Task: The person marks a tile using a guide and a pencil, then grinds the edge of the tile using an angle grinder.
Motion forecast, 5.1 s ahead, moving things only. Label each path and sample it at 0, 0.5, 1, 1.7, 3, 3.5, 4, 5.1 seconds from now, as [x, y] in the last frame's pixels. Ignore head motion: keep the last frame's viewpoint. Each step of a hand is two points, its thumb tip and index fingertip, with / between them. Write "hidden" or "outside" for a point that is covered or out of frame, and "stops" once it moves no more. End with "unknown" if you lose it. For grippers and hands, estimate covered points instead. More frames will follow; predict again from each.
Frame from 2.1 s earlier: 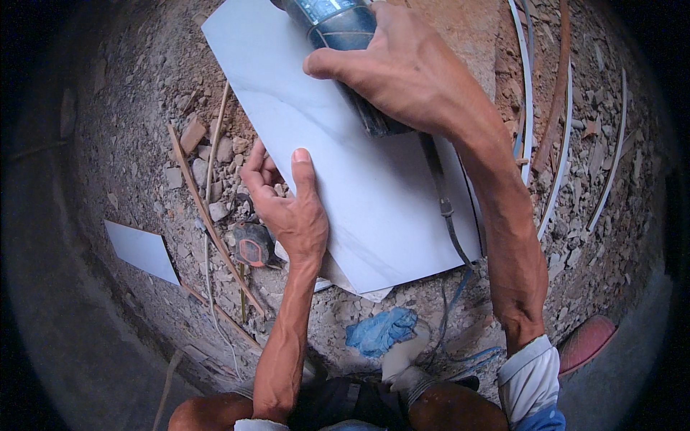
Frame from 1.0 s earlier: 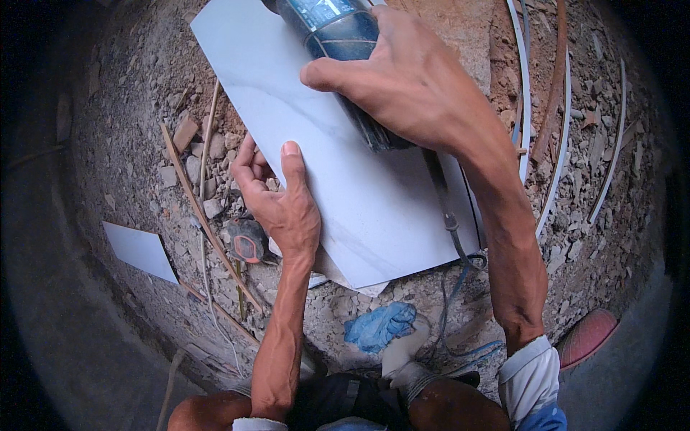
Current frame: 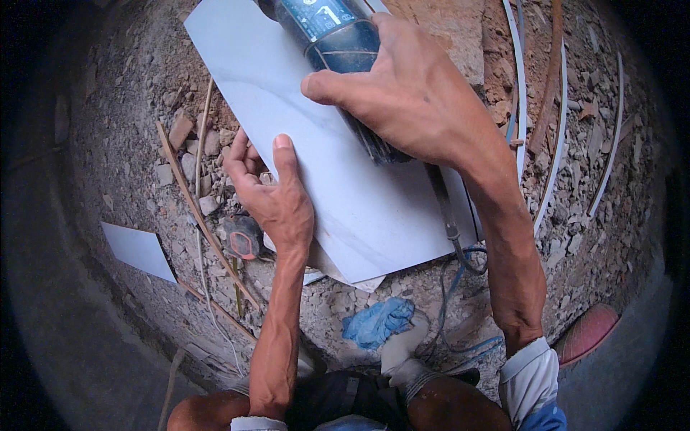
blue angle grinder: [340, 41] [347, 49] [353, 60] [362, 76] [382, 108] [387, 119] [391, 126] [399, 146]
right hand: [326, 74]/[362, 70] [324, 99]/[364, 66] [329, 108]/[369, 76] [338, 128]/[384, 92] [364, 164]/[400, 115] [372, 174]/[401, 118] [377, 185]/[404, 131] [392, 203]/[417, 138]

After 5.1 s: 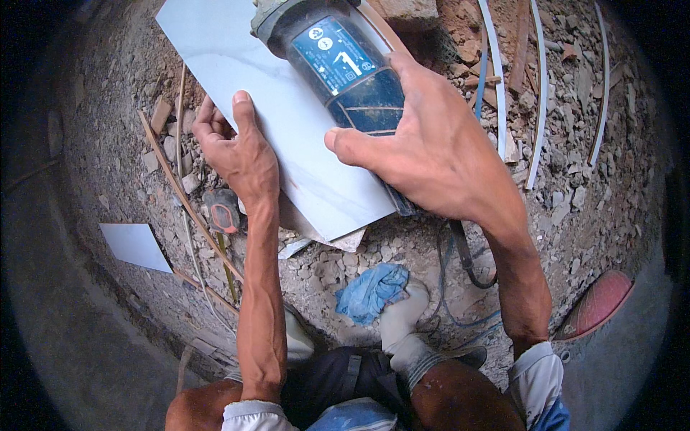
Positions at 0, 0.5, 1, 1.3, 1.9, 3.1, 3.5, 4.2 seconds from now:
blue angle grinder: [350, 81] [356, 88] [365, 98] [367, 105] [374, 116] [389, 141] [393, 150] [406, 165]
right hand: [348, 137]/[372, 75] [354, 149]/[381, 90] [364, 160]/[390, 105] [364, 167]/[393, 110] [374, 181]/[402, 124] [390, 210]/[415, 149] [393, 218]/[422, 156] [406, 235]/[431, 177]

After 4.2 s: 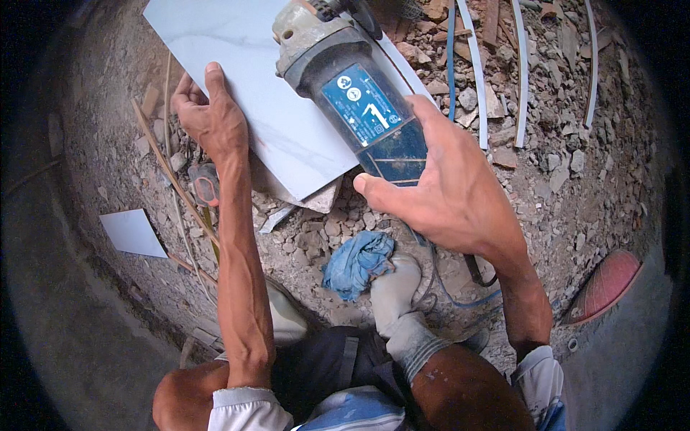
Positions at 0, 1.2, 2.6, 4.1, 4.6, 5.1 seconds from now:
blue angle grinder: [368, 111] [386, 137] [402, 157] [407, 170] [408, 173] [414, 182]
right hand: [370, 181]/[400, 126] [392, 208]/[419, 144] [409, 236]/[429, 175] [415, 246]/[434, 185] [415, 248]/[435, 184] [418, 258]/[438, 192]

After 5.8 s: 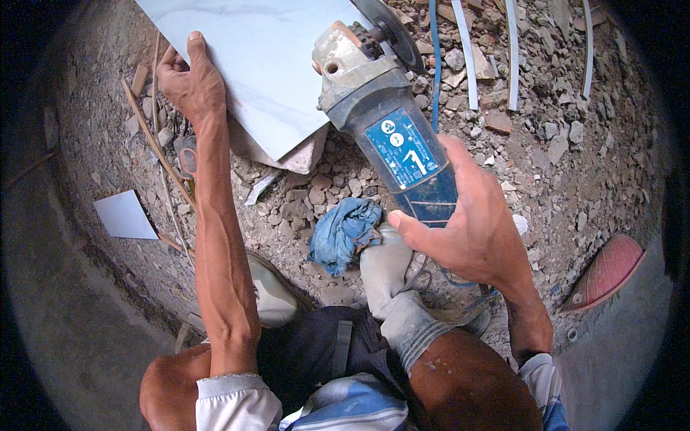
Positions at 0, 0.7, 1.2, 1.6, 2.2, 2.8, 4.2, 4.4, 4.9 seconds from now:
white marble-patterned tile: [270, 45] [270, 44] [270, 41] [256, 35] [256, 35] [284, 19] [128, 226] [145, 246] [154, 239]
blue angle grinder: [395, 135] [395, 135] [399, 137] [463, 132] [509, 135] [551, 138] [479, 212] [479, 212] hidden
left hand: [197, 35]/[182, 47] [197, 34]/[183, 46] [198, 33]/[181, 47] [379, 124]/[333, 87] [440, 144]/[420, 119] [198, 30]/[214, 40] [114, 261]/[118, 251] [139, 277]/[142, 267] [150, 268]/[156, 257]
right hand: [406, 216]/[425, 148] [403, 217]/[422, 151] [399, 219]/[423, 155] [423, 217]/[471, 158] [460, 205]/[509, 175] [520, 162]/[559, 164] [213, 19]/[203, 6] [141, 153]/[142, 145] [140, 180]/[133, 170]

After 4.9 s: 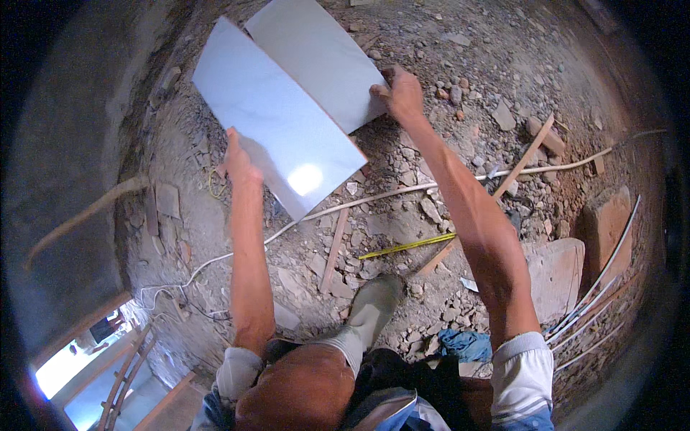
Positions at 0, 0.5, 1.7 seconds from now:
white marble-patterned tile: [275, 116] [293, 129] [331, 154]
white marble-patterned tile: [321, 61] [341, 104] [366, 111]
left hand: [229, 128]/[243, 125] [245, 132]/[258, 130] [270, 141]/[277, 140]
right hand: [377, 87]/[384, 70] [372, 148]/[370, 135] [384, 182]/[391, 163]

